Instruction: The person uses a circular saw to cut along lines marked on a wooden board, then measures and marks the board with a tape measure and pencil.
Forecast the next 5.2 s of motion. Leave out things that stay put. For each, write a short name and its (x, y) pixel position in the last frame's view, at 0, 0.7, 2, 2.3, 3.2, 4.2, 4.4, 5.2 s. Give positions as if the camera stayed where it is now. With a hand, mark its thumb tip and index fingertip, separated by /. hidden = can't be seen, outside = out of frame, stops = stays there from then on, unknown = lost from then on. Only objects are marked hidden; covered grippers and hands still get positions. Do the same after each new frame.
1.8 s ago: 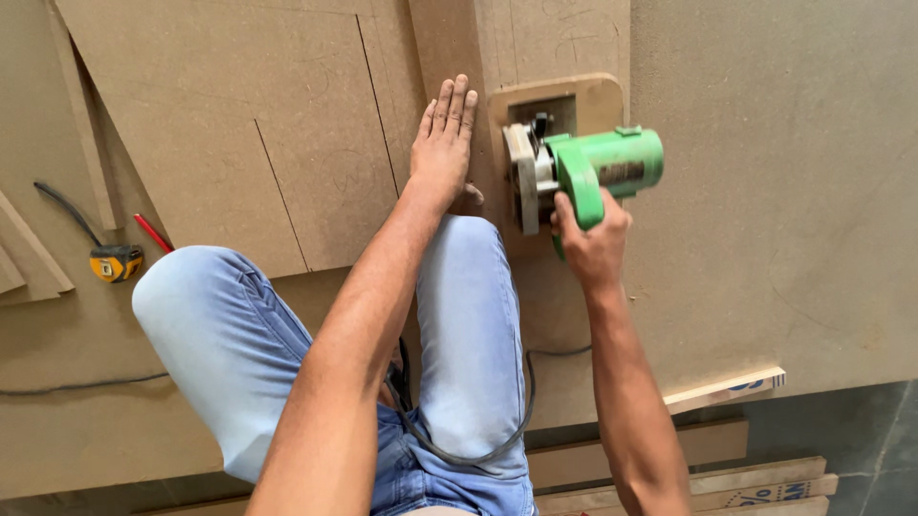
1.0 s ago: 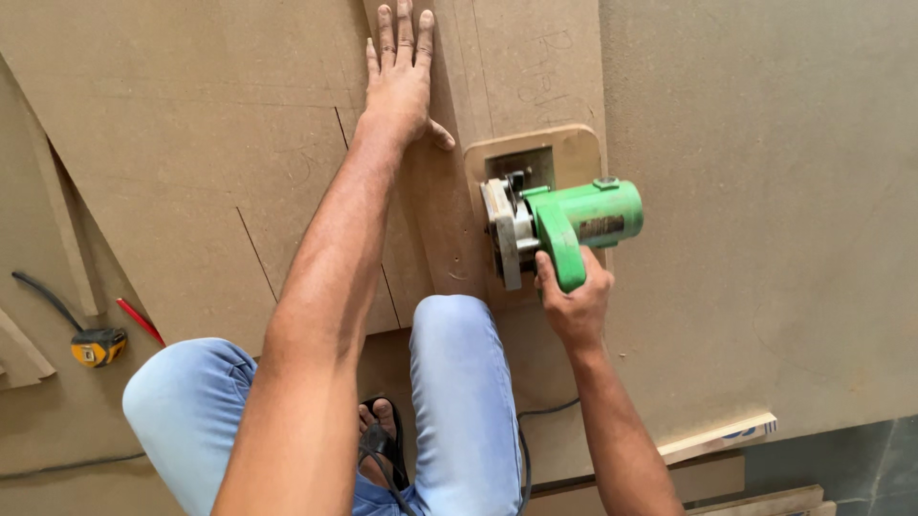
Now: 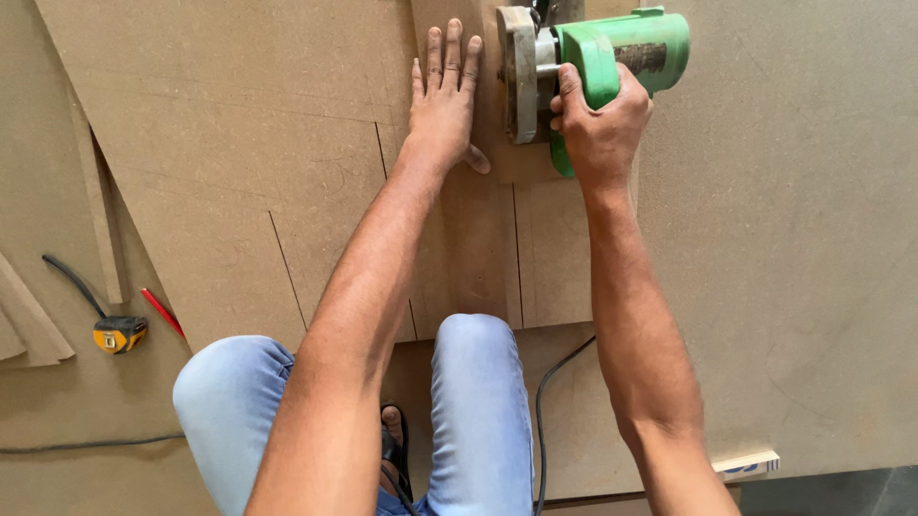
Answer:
green circular saw: (585, 60) (589, 138) (592, 105) (594, 107) (591, 13) (593, 76) (594, 63) (592, 21)
right hand: (566, 66)/(569, 75) (568, 161)/(574, 163) (574, 126)/(574, 131) (576, 127)/(580, 131) (570, 20)/(575, 31) (573, 94)/(575, 100) (573, 80)/(576, 86) (571, 29)/(573, 41)

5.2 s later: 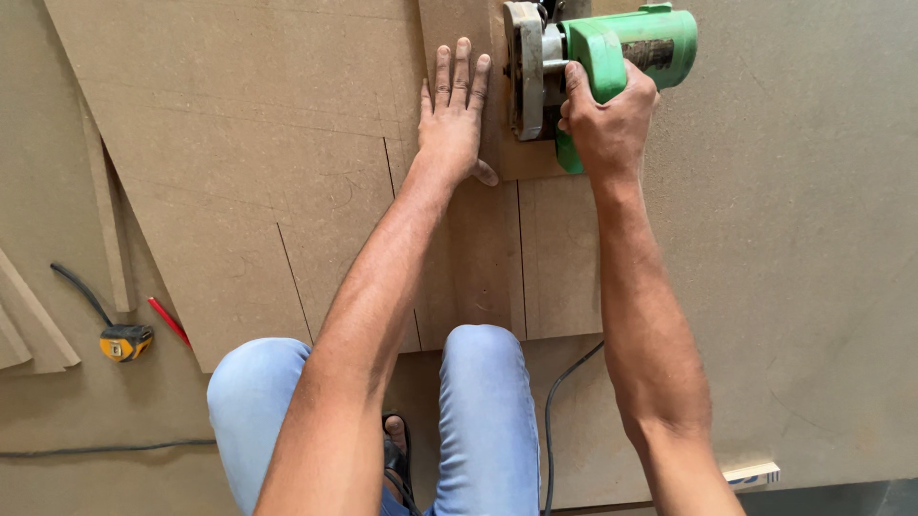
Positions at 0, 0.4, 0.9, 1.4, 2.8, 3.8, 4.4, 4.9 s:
green circular saw: (591, 54) (592, 55) (592, 49) (593, 87) (617, 308) (783, 407) (857, 425) (857, 425)
black power cord: (549, 444) (549, 444) (549, 444) (549, 444) (549, 444) (549, 444) outside outside
long wooden guide plank: (476, 201) (478, 203) (478, 200) (476, 203) (498, 236) (503, 461) stops
left hand: (492, 185)/(484, 55) (492, 186)/(483, 55) (490, 184)/(483, 54) (490, 182)/(481, 53) (500, 178)/(501, 88) (171, 261)/(159, 209) outside outside
right hand: (571, 62)/(573, 73) (571, 60)/(575, 69) (571, 54)/(575, 63) (574, 108)/(572, 113) (598, 330)/(611, 324) (775, 443)/(769, 425) (554, 476)/(556, 451) (621, 458)/(630, 451)

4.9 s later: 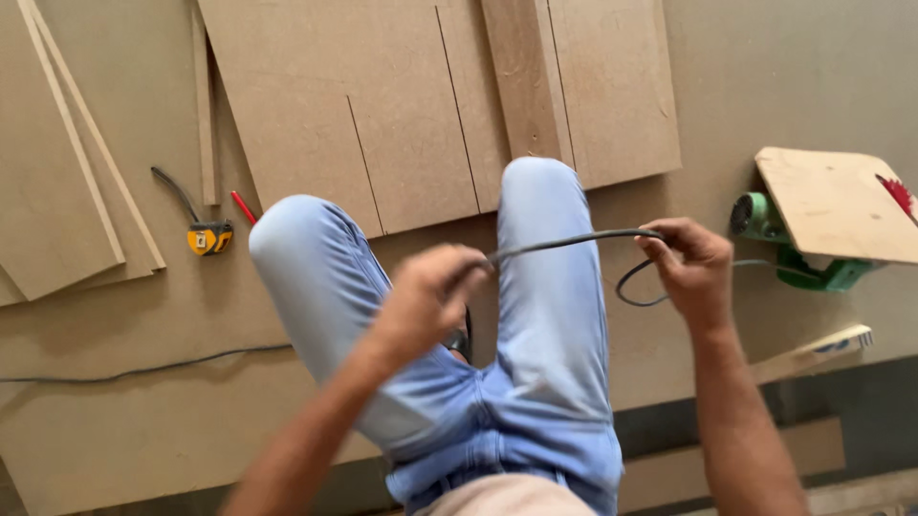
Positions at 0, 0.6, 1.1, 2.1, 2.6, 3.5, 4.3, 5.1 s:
black power cord: (552, 244) (499, 326) (576, 415) (519, 333) stops
long wooden guide plank: (526, 83) (526, 83) (526, 83) (561, 126) (736, 86) (767, 62) stops
large MDF board with saw cuts: (430, 93) (430, 93) (430, 93) (430, 93) (430, 93) (430, 93) (450, 108) (445, 117)
left hand: (481, 282)/(484, 269) (404, 322)/(411, 317) (361, 393)/(351, 393) (555, 215)/(545, 186) (477, 201)/(479, 221) (452, 188)/(449, 218) (340, 229)/(345, 230) (339, 227)/(342, 229)
right hand: (639, 241)/(645, 231) (639, 300)/(649, 297) (696, 391)/(709, 398) (599, 210)/(587, 231) (767, 109)/(757, 148) (790, 74)/(822, 60) (668, 104)/(703, 94) (657, 126)/(692, 98)

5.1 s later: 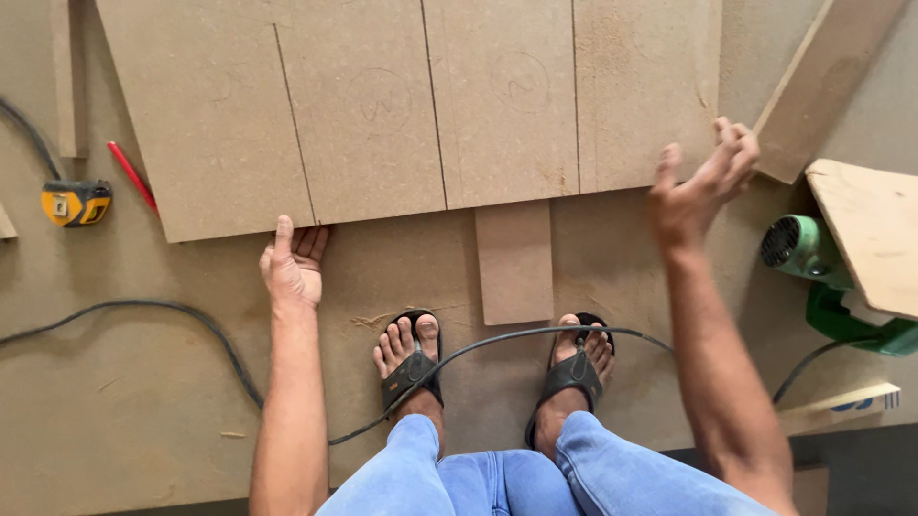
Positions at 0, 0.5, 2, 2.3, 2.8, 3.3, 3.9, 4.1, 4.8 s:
large MDF board with saw cuts: (423, 100) (429, 100) (430, 118) (430, 118) (430, 118) (430, 118) (428, 100) (425, 79) (425, 27)
yellow tape measure: (76, 202) (76, 202) (101, 215) (54, 259) (432, 282) (332, 344) (306, 345) stops
red pencil: (132, 173) (132, 173) (138, 202) (91, 253) (441, 269) (635, 286) (665, 277) stops
left hand: (284, 221)/(288, 223) (301, 216)/(312, 217) (141, 230)/(126, 230) (75, 257)/(68, 255) (435, 260)/(441, 245) (363, 346)/(344, 333) (175, 213)/(161, 223) (163, 188)/(170, 231) (193, 220)/(209, 258)
right hand: (666, 151)/(712, 126) (471, 274)/(528, 216) (521, 204)/(533, 173) (541, 197)/(552, 170) (435, 304)/(431, 252) (644, 294)/(637, 272) (599, 195)/(595, 195) (593, 185)/(590, 190) (669, 98)/(676, 110)

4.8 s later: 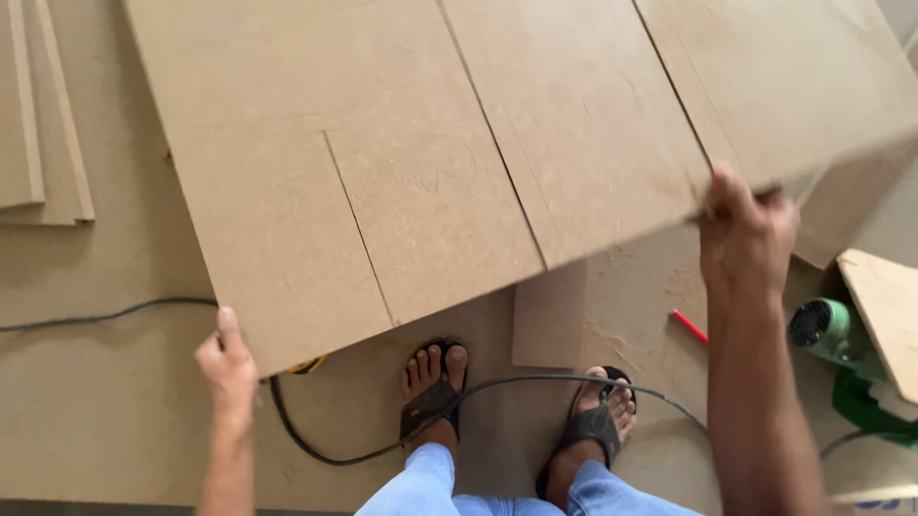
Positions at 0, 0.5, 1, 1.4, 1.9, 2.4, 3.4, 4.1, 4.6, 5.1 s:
large MDF board with saw cuts: (473, 115) (411, 118) (438, 190) (503, 180) (512, 183) (509, 190) (519, 198) (501, 248) (526, 253) (553, 239)
left hand: (227, 311)/(242, 348) (408, 336)/(432, 357) (579, 357)/(597, 372) (352, 275)/(339, 260) (300, 274)/(271, 272) (267, 271)/(274, 302) (298, 326)/(306, 355) (368, 438)/(382, 475) (415, 428)/(424, 466) (390, 296)/(396, 313)
right hand: (723, 173)/(727, 183) outside (634, 291)/(627, 307) (735, 232)/(731, 262) (733, 204)/(743, 207) (745, 199)/(744, 228) (755, 186)/(759, 213) (773, 165)/(794, 144) (562, 399)/(540, 404) (626, 387)/(608, 395)

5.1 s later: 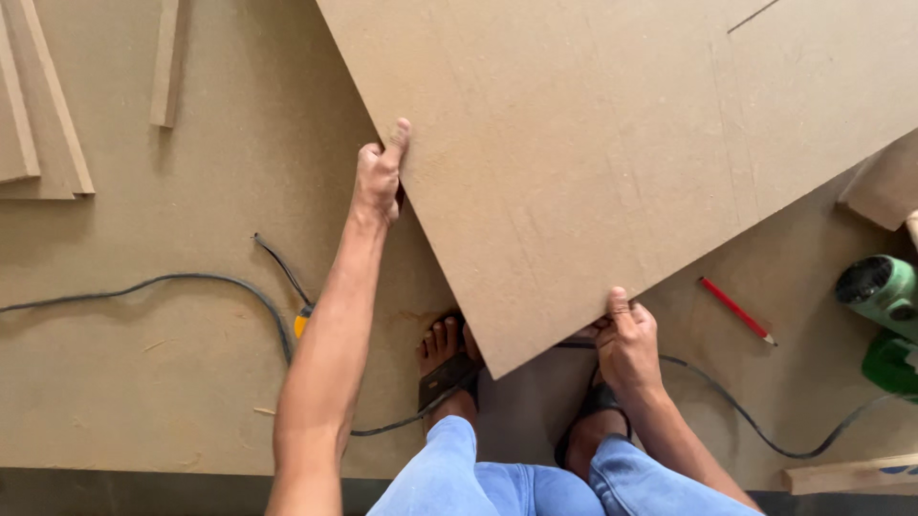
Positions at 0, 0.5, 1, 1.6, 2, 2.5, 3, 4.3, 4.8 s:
large MDF board with saw cuts: (602, 115) (597, 132) (581, 154) (615, 77) (596, 84) (541, 89) (517, 73) (570, 62) (562, 72)
flat wooden support plank: (605, 245) (605, 245) (605, 245) (605, 245) (605, 245) (605, 245) (587, 254) (349, 256) (337, 241)
left hand: (407, 127)/(405, 156) (443, 225)/(422, 266) (483, 274)/(480, 303) (267, 31)/(222, 21) outside/(224, 52) (240, 28)/(247, 99) (208, 33)/(218, 124) (299, 115)/(301, 157) (305, 116)/(304, 154)
right hand: (620, 291)/(597, 298) (702, 299)/(674, 281) (741, 292)/(706, 289) (784, 249)/(745, 256) (824, 243)/(781, 253) (873, 112)/(875, 128) (539, 280)/(572, 220) (356, 292)/(371, 228) (340, 288)/(358, 224)

